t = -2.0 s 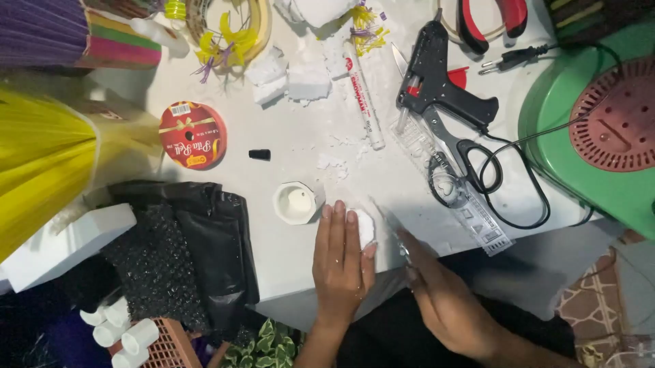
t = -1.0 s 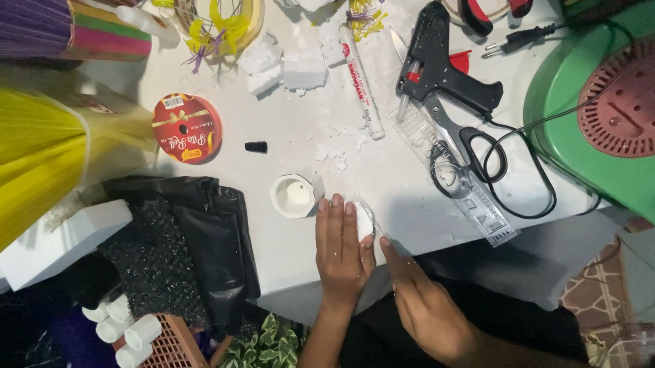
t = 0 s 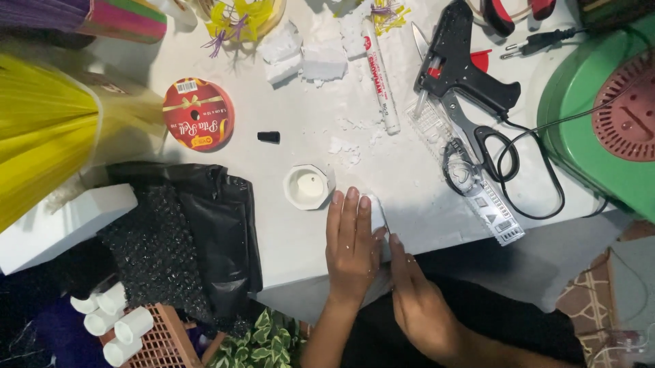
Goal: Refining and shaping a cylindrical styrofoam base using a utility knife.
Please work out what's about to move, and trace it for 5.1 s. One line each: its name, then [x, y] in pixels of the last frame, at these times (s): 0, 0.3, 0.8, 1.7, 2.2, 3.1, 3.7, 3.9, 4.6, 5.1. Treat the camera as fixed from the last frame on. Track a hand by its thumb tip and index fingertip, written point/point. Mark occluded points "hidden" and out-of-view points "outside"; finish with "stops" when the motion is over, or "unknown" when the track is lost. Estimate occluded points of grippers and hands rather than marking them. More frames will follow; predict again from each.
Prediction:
white styrofoam cylinder: [372, 215] [372, 213] [372, 214] [371, 215] [371, 214] [369, 215] [370, 213] [369, 215] [371, 215] [390, 234]
utility knife with yellowish handle: [392, 239] [390, 235] [387, 215] [389, 224] [383, 215] [390, 235] [387, 227] [383, 212] [410, 202] [427, 179]
left hand: [382, 227]/[365, 202] [381, 226]/[367, 203] [380, 228]/[366, 204] [377, 231]/[363, 204] [377, 229]/[363, 204] [377, 230]/[359, 204] [375, 229]/[361, 203] [376, 229]/[360, 205] [389, 232]/[379, 203] [405, 220]/[378, 170]
right hand: [391, 286]/[394, 242] [391, 279]/[391, 235] [406, 274]/[389, 223] [402, 277]/[389, 234] [392, 269]/[385, 219] [407, 293]/[396, 240] [398, 276]/[386, 226] [394, 264]/[380, 217] [427, 227]/[411, 191] [444, 209]/[439, 178]

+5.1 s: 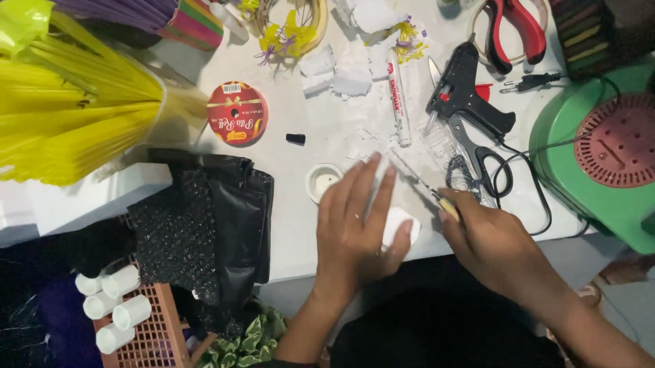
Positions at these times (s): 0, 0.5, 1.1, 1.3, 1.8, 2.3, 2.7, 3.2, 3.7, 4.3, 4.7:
white styrofoam cylinder: [397, 227] [387, 234] [391, 222] [383, 218] [380, 220] [380, 220] [381, 220] [394, 219] [388, 213] stops
utility knife with yellowish handle: [430, 191] [415, 184] [440, 188] [443, 211] [413, 233] [408, 229] [417, 216] [426, 233] [408, 242] stops
left hand: [410, 217]/[392, 170] [414, 241]/[379, 200] [413, 232]/[375, 214] [393, 235]/[384, 209] [389, 232]/[379, 208] [389, 233]/[379, 210] [389, 235]/[379, 209] [393, 234]/[390, 198] [372, 227]/[376, 190] [388, 230]/[377, 201] [388, 226]/[375, 201]
right hand: [444, 218]/[441, 192] [425, 211]/[426, 184] [448, 223]/[444, 186] [451, 239]/[447, 199] [422, 272]/[414, 236] [425, 270]/[410, 234] [428, 261]/[422, 219] [446, 256]/[431, 236] [428, 261]/[422, 264] [428, 266]/[422, 252] [418, 262]/[416, 244]

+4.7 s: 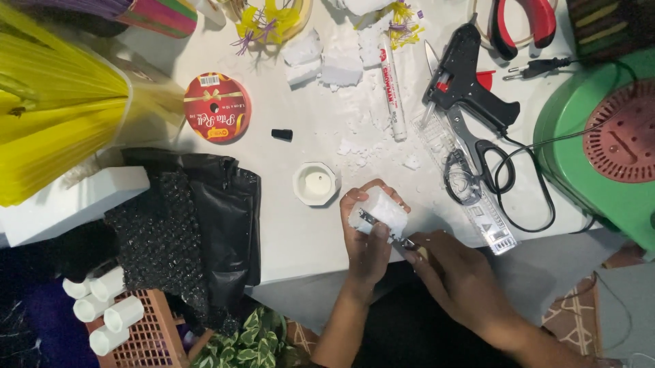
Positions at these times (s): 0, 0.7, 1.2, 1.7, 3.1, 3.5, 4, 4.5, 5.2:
utility knife with yellowish handle: [399, 239] [398, 234] [394, 228] [413, 220] [391, 225] [392, 227] [398, 227] [414, 219] [402, 228]
left hand: [381, 225]/[368, 197] [358, 221]/[364, 187] [361, 221]/[364, 187] [356, 228]/[358, 194] [355, 219]/[360, 186] [351, 217]/[359, 186] [356, 221]/[362, 188] [364, 215]/[365, 182] [367, 212]/[365, 177]
right hand: [413, 260]/[412, 240] [413, 251]/[420, 256] [408, 247]/[411, 247] [423, 237]/[429, 245] [407, 243]/[407, 245] [407, 244]/[408, 246] [409, 242]/[411, 246] [425, 237]/[424, 243] [413, 244]/[411, 243]

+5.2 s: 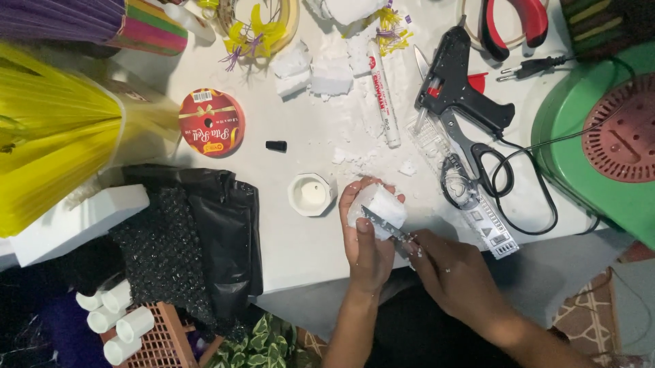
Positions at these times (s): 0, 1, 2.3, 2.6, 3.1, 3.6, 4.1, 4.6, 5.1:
white styrofoam cylinder: [377, 211] [374, 220] [363, 213] [361, 211] [374, 220] [368, 205] [381, 206] [382, 209] [395, 221]
utility knife with yellowish handle: [399, 235] [404, 221] [383, 228] [384, 227] [402, 221] [413, 220] [411, 225] [428, 224] [438, 220]
left hand: [362, 222]/[360, 185] [363, 232]/[359, 191] [349, 223]/[351, 188] [346, 222]/[349, 186] [361, 232]/[363, 188] [373, 218]/[357, 183] [371, 214]/[364, 178] [413, 225]/[365, 184] [423, 247]/[380, 193]
right hand: [410, 251]/[409, 250] [414, 239]/[414, 240] [395, 242]/[402, 251] [396, 243]/[401, 251] [414, 234]/[416, 244] [426, 236]/[423, 248] [424, 242]/[416, 243] [437, 235]/[430, 240] [446, 233]/[446, 252]

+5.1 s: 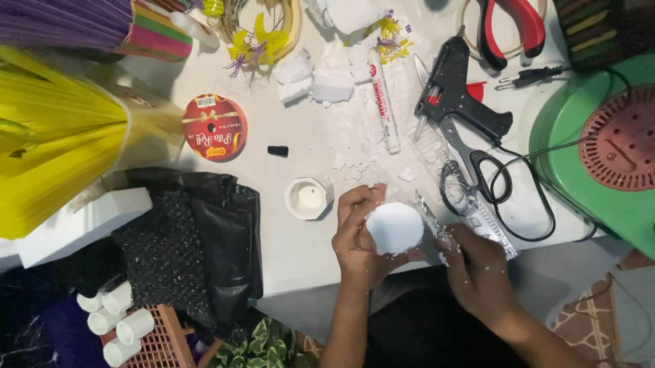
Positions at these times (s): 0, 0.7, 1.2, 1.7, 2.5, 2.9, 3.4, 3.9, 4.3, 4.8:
white styrofoam cylinder: [394, 228] [378, 212] [385, 230] [401, 232] [386, 221] [383, 222] [378, 229] stops
utility knife with yellowish handle: [437, 227] [424, 231] [431, 244] [434, 228] [412, 245] [410, 243] [407, 250] [400, 243] [404, 246] [409, 234]
left hand: [421, 254]/[380, 199] [350, 213]/[373, 185] [396, 252]/[361, 189] [408, 277]/[394, 192] [388, 236]/[369, 194] [380, 233]/[367, 196] [379, 240]/[362, 202] [379, 237]/[360, 195] stops
right hand: [445, 239]/[445, 258] [436, 244]/[435, 258] [442, 252]/[431, 262] [445, 237]/[427, 227] [429, 262]/[429, 271] [427, 257]/[431, 258] [425, 264]/[422, 260] [415, 257]/[412, 254] [421, 258]/[417, 256] [424, 248]/[420, 249]

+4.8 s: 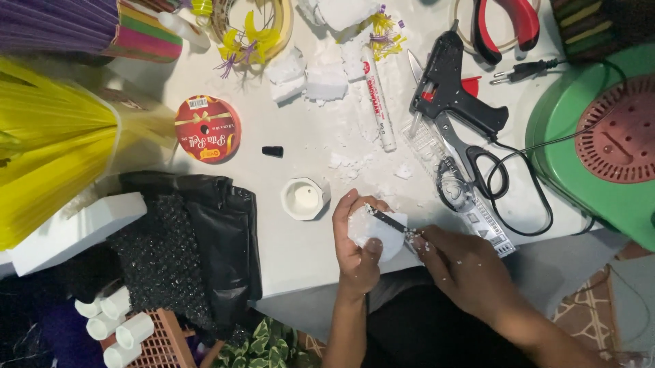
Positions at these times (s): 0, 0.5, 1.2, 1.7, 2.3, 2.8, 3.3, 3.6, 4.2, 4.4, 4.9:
white styrofoam cylinder: [377, 230] [369, 224] [370, 222] [373, 224] [370, 223] [372, 226] [369, 227] [372, 229] [365, 224] stops
utility knife with yellowish handle: [406, 232] [400, 248] [399, 245] [394, 237] [401, 241] [396, 235] [403, 241] [402, 237] [416, 222] [404, 236] [398, 239]
left hand: [374, 236]/[356, 193] [357, 240]/[347, 193] [368, 232]/[353, 194] [375, 232]/[357, 196] [367, 231]/[352, 193] [369, 238]/[354, 195] [363, 236]/[350, 193] [362, 240]/[353, 195] [363, 235]/[341, 197] [362, 231]/[354, 204] [366, 233]/[353, 196]
right hand: [421, 246]/[417, 246] [414, 261]/[410, 262] [414, 257]/[413, 248] [407, 251]/[406, 240] [419, 254]/[416, 253] [409, 247]/[404, 246] [417, 252]/[413, 246] [415, 246]/[412, 246] [429, 235]/[427, 242] [416, 248]/[413, 250] [409, 250]/[402, 240]

